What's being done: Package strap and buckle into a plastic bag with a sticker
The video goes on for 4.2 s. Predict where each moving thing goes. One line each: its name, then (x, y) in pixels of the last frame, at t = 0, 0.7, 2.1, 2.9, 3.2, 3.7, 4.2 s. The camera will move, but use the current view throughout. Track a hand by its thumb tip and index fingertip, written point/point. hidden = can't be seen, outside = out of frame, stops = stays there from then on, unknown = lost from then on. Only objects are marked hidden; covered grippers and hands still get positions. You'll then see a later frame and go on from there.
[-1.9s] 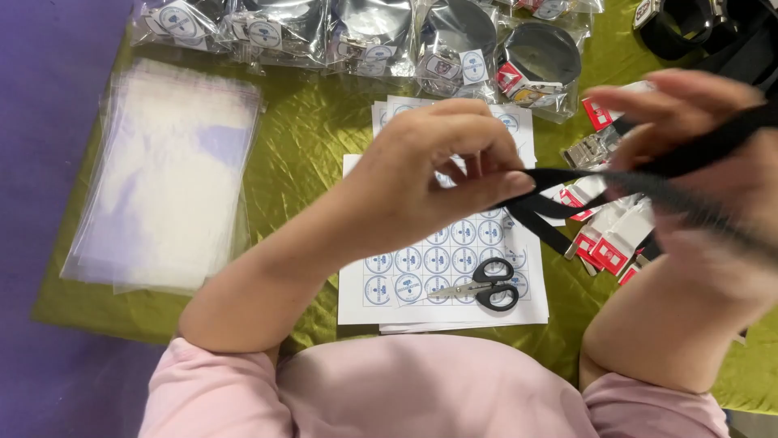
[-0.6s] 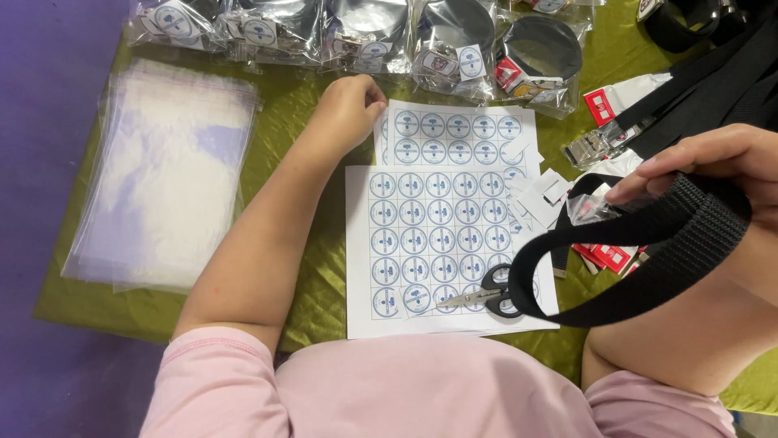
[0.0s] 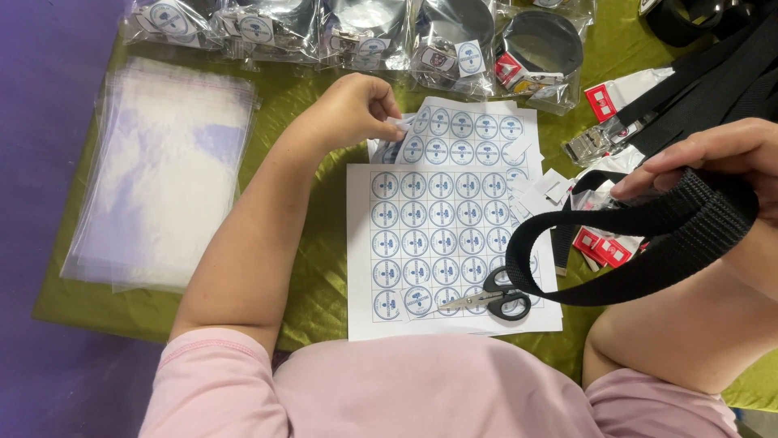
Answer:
black strap with metal buckle: (644, 237) (605, 208) (514, 206) (521, 226) (515, 223) (504, 220) (483, 161)
left hand: (402, 138)/(394, 126) (521, 210)/(549, 165) (436, 144)/(470, 117) (497, 227)/(518, 189) (475, 205)/(493, 203) (453, 212)/(441, 212) (323, 131)/(311, 136)
right hand: (668, 176)/(665, 165) (643, 133)/(642, 129) (547, 184)/(535, 176) (523, 224)/(516, 227) (544, 223)/(535, 228) (553, 225)/(541, 239) (650, 188)/(623, 192)

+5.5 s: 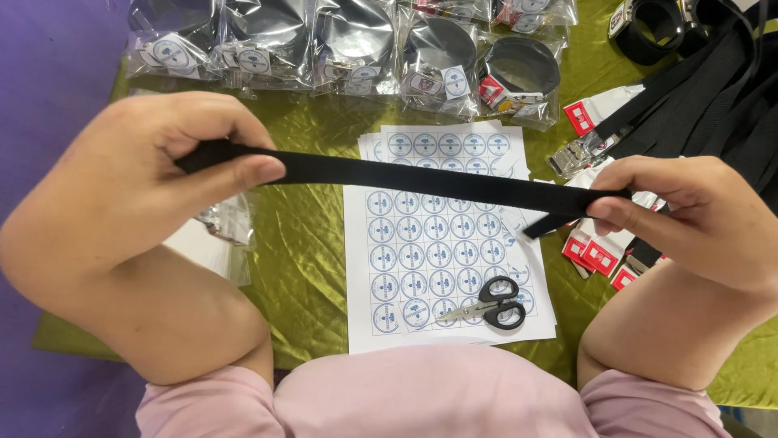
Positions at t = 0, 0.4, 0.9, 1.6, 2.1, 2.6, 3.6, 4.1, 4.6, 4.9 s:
black strap with metal buckle: (432, 181) (373, 129) (445, 264) (433, 209) (451, 165) (419, 168) (452, 203) (465, 215) (467, 194) (451, 198)
left hand: (279, 169)/(270, 172) (112, 83)/(95, 76) (384, 213)/(378, 208) (406, 206)/(406, 193) (404, 225)/(412, 214) (403, 222)/(418, 217) (390, 207)/(410, 199) (389, 236)/(403, 215) (325, 193)/(338, 199) (367, 197)/(380, 202)
right hand: (601, 204)/(597, 220) (638, 177)/(625, 186) (559, 168)/(528, 173) (483, 155)/(479, 154) (433, 173)/(428, 147) (445, 192)/(433, 192) (496, 205)/(494, 210) (516, 180)/(506, 181) (444, 226)/(436, 212) (465, 250)/(460, 233)

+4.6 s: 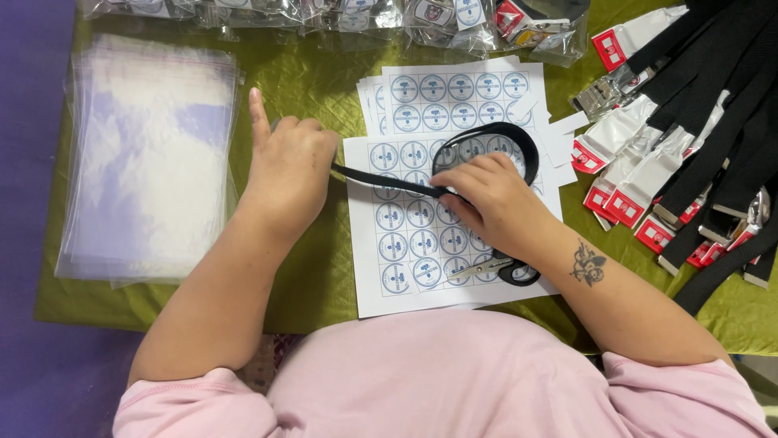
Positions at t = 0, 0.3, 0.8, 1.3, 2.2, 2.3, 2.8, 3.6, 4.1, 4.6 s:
black strap with metal buckle: (468, 158) (450, 163) (447, 159) (448, 155) (468, 170) (463, 169) (427, 169) (438, 186) (434, 188) (439, 194)
left hand: (308, 162)/(323, 168) (356, 166)/(370, 170) (383, 194)/(397, 174) (390, 196)/(383, 189) (345, 163)/(350, 149) (357, 170)/(360, 152) (350, 160)/(348, 150) (361, 178)/(364, 167) (321, 144)/(320, 137) (382, 198)/(400, 163)
right hand: (443, 196)/(433, 180) (467, 221)/(461, 203) (500, 195)/(474, 198) (443, 204)/(433, 197) (442, 192)/(454, 173) (441, 187)/(434, 167) (420, 217)/(411, 203) (424, 238)/(424, 198) (462, 225)/(433, 220) (467, 197)/(449, 181)

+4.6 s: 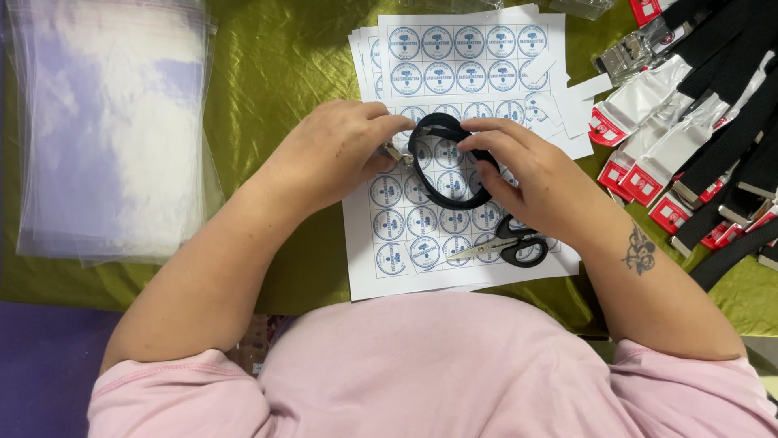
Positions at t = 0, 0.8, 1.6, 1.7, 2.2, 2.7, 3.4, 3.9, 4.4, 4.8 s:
black strap with metal buckle: (450, 161) (458, 122) (449, 120) (448, 122) (447, 120) (448, 126) (450, 129) (463, 110) stops
clear plastic bag: hidden hidden hidden (111, 133) (104, 127) (156, 122) (182, 114) (193, 117) (178, 120) (189, 120)
left hand: (386, 164)/(407, 125) (420, 164)/(420, 133) (281, 30)/outside (191, 14)/outside (147, 23)/outside (322, 84)/outside (293, 98)/(287, 39) (363, 81)/(331, 20) (344, 75)/(273, 9) (310, 90)/(278, 43)
right hand: (482, 165)/(463, 147) (463, 153)/(468, 143) (444, 183)/(457, 88) (441, 184)/(450, 94) (441, 177)/(447, 95) (450, 172)/(452, 112) (465, 156)/(466, 120) (477, 136)/(478, 96) stops

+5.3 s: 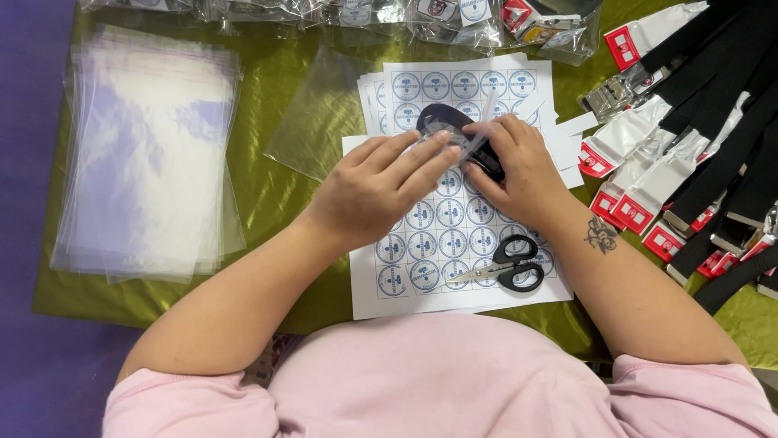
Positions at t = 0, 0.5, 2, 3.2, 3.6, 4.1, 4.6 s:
black strap with metal buckle: (459, 136) (452, 130) (436, 156) (437, 140) (465, 123) (425, 142) (439, 142)
clear plastic bag: (365, 122) (350, 113) (374, 124) (399, 126) (456, 136) (451, 160) (460, 173)
left hand: (428, 171)/(454, 153) (380, 158)/(396, 154) (454, 197)/(476, 164) (460, 208)/(469, 149) (436, 220)/(371, 131) (373, 134)/(427, 130) (379, 154)/(427, 121)
right hand: (467, 166)/(466, 132) (478, 153)/(469, 146) (450, 198)/(441, 180) (446, 203)/(445, 159) (470, 182)/(478, 138) (437, 198)/(429, 156) (442, 209)/(444, 192)

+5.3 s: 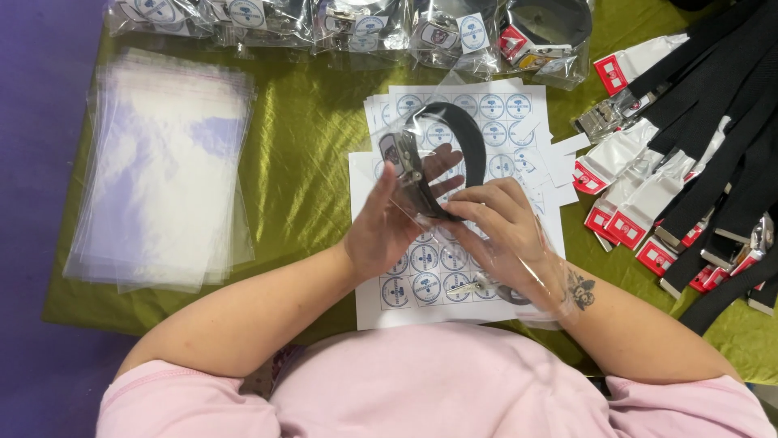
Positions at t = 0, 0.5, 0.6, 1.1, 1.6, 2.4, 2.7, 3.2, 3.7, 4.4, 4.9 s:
clear plastic bag: (462, 195) (460, 191) (460, 191) (462, 194) (471, 203) (464, 203) (464, 203) (467, 203) (467, 189) (469, 186) (471, 168)
black-handled scissors: (496, 283) (496, 283) (496, 283) (496, 283) (496, 283) (496, 283) (496, 283) (511, 294) stops
left hand: (385, 162)/(444, 148) (355, 142)/(419, 129) (363, 140)/(416, 128) (383, 150)/(424, 140) (411, 164)/(437, 167) (414, 164)/(423, 171) (411, 166)/(437, 169) (423, 171)/(443, 173) (398, 131)/(394, 92) (398, 142)/(405, 121) (422, 183)/(411, 115)
right hand: (443, 218)/(443, 203) (448, 212)/(444, 204) (450, 201)/(443, 195) (437, 220)/(428, 202) (441, 215)/(447, 199) (430, 224)/(441, 179) (442, 219)/(438, 194) (440, 217)/(439, 208) (444, 216)/(450, 207) (453, 208)/(457, 197) (458, 202)/(462, 161)

